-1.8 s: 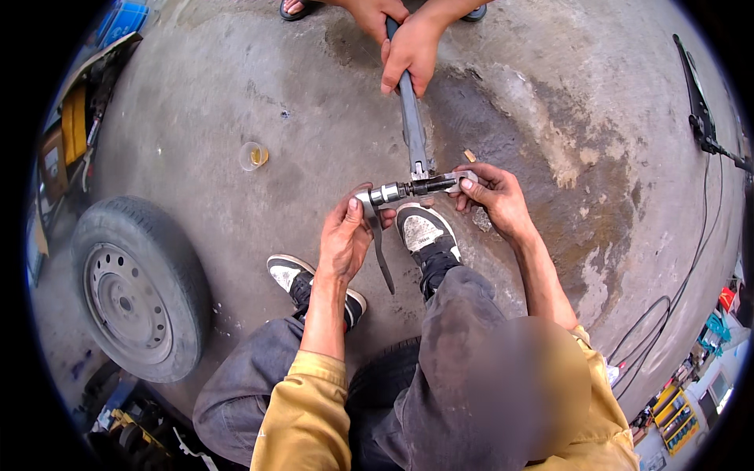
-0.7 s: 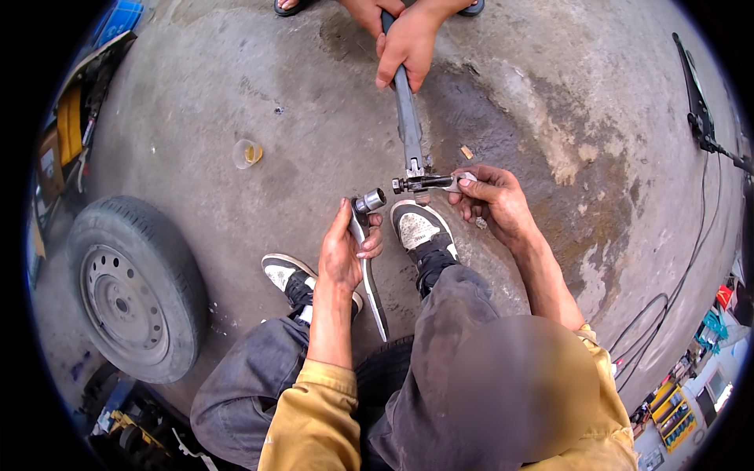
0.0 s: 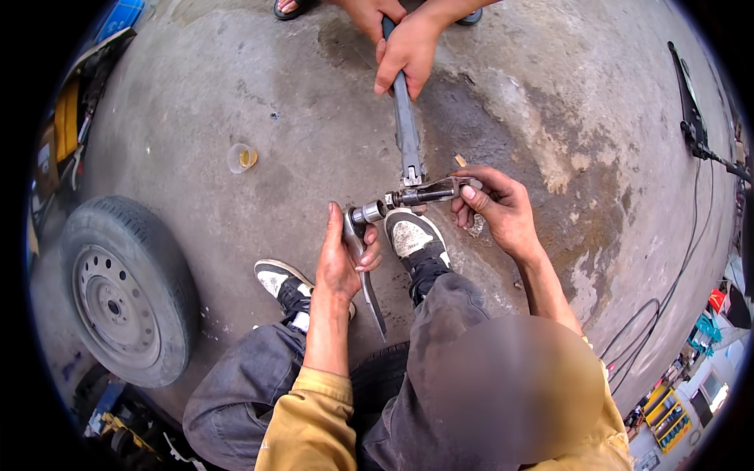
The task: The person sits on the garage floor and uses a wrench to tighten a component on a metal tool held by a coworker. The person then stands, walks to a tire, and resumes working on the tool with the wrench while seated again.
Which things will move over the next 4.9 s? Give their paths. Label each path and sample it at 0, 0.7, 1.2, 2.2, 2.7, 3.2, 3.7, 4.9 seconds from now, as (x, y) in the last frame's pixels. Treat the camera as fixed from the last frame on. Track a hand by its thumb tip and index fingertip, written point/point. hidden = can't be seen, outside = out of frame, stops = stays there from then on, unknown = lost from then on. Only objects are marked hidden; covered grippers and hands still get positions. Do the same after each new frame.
chrome ratchet wrench with socket: (359, 257) (372, 262) (413, 216) (433, 203) (412, 189) (421, 184) (418, 185) (442, 215)
dark cylindrical metal component with bolt: (431, 192) (348, 210) (380, 146) (374, 196) (368, 198) (378, 196) stops
left hand: (334, 207)/(371, 216) (370, 233)/(374, 227) (385, 191)/(390, 182) (357, 193)/(359, 197) (351, 192)/(353, 199) (361, 190)/(364, 197) (358, 184)/(361, 188) (357, 194)/(357, 188)
right hand: (464, 188)/(453, 177) (384, 253)/(397, 212) (390, 240)/(387, 234) (422, 208)/(430, 212) (396, 194)/(402, 203) (405, 187)/(407, 197) (405, 189)/(405, 193) (432, 193)/(416, 218)

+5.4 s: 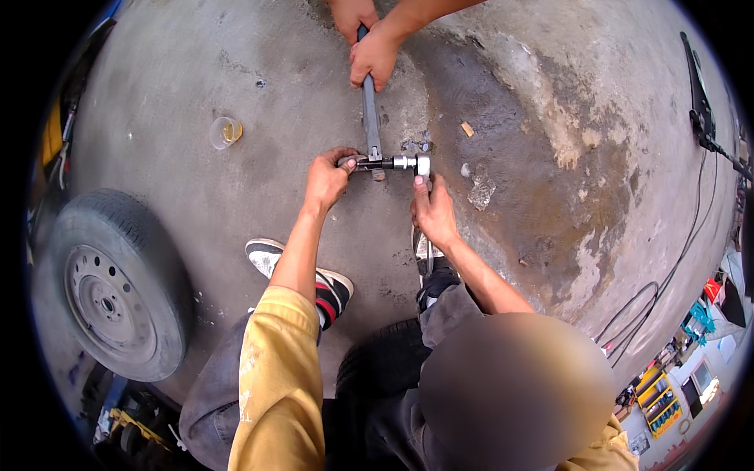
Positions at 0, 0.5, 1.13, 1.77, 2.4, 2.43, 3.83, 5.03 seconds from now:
chrome ratchet wrench with socket: (424, 198) (423, 204) (431, 198) (433, 201) (430, 203) (433, 197) (448, 171) (441, 163)
right hand: (420, 175)/(421, 178) (417, 178)/(415, 166) (410, 181)/(410, 182) (419, 187)/(421, 178) (419, 185)/(418, 175) (421, 176)/(415, 167) (482, 154)/(440, 165) (466, 152)/(426, 161)

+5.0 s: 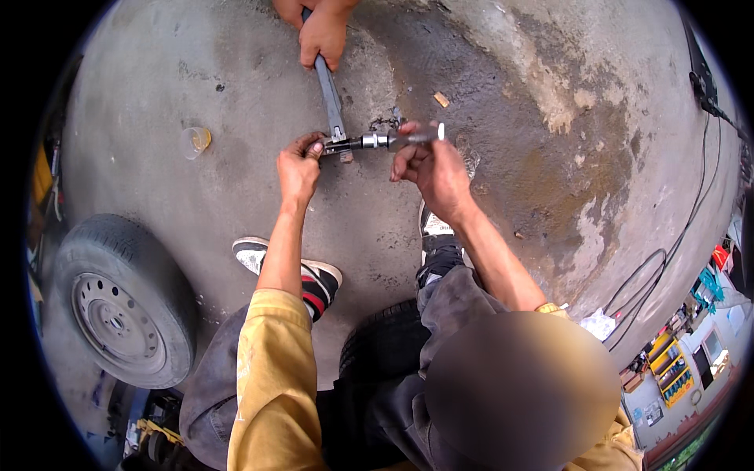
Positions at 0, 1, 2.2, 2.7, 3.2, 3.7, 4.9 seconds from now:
chrome ratchet wrench with socket: (415, 139) (402, 183) (405, 185) (410, 181) (413, 145) (421, 180) (412, 162)
right hand: (440, 124)/(399, 138) (401, 160)/(386, 184) (399, 174)/(392, 189) (412, 141)/(389, 162) (431, 127)/(397, 143) (434, 149)/(405, 170) (426, 134)/(393, 155)

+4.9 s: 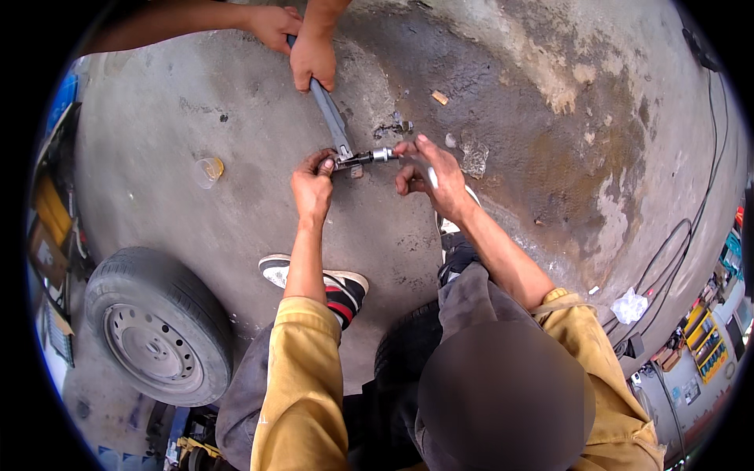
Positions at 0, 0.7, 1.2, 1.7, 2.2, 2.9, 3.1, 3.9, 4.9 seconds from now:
chrome ratchet wrench with socket: (417, 165) (422, 166) (427, 153) (420, 192) (415, 188) (425, 189) (416, 119) (424, 173) (433, 194)
right hand: (426, 135)/(398, 160) (425, 135)/(396, 156) (442, 135)/(408, 152) (429, 166)/(409, 190) (424, 151)/(405, 174) (425, 174)/(416, 195) (434, 113)/(401, 138) (422, 137)/(407, 161) (414, 170)/(414, 181)

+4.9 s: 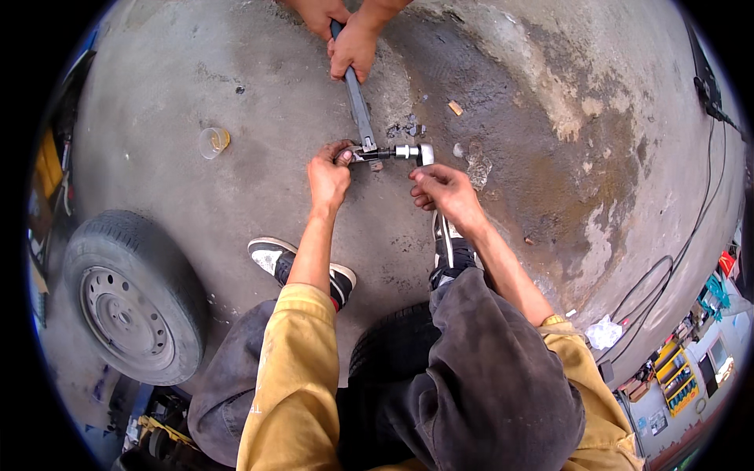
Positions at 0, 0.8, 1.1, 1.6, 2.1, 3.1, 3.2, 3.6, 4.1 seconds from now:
chrome ratchet wrench with socket: (436, 198) (435, 175) stops
right hand: (421, 172)/(418, 183) (407, 139)/(410, 145) (399, 136)/(404, 145) (403, 141)/(407, 149) (403, 142)/(405, 140) (404, 136)/(408, 141) (404, 141)/(408, 147) stops

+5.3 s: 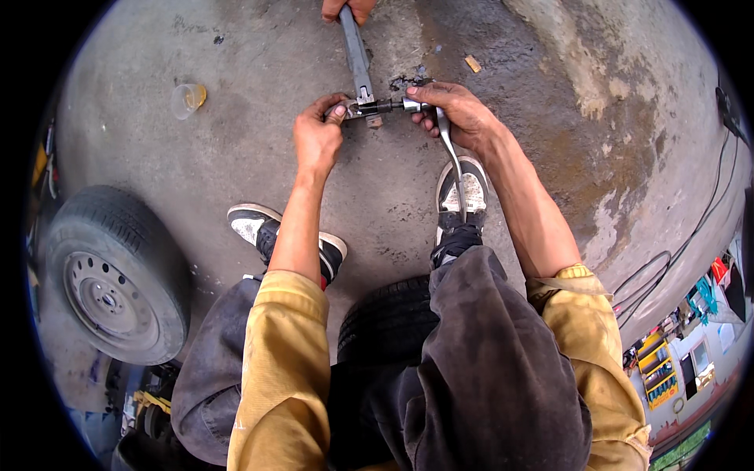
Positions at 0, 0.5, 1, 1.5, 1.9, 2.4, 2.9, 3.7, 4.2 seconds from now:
right hand: (411, 95)/(413, 98) (415, 95)/(415, 97) (415, 92)/(416, 92) (418, 84)/(417, 88) (420, 80)/(419, 90) (415, 94)/(415, 91) (413, 89)/(414, 97) (414, 104)/(416, 97) (412, 91)/(414, 98)

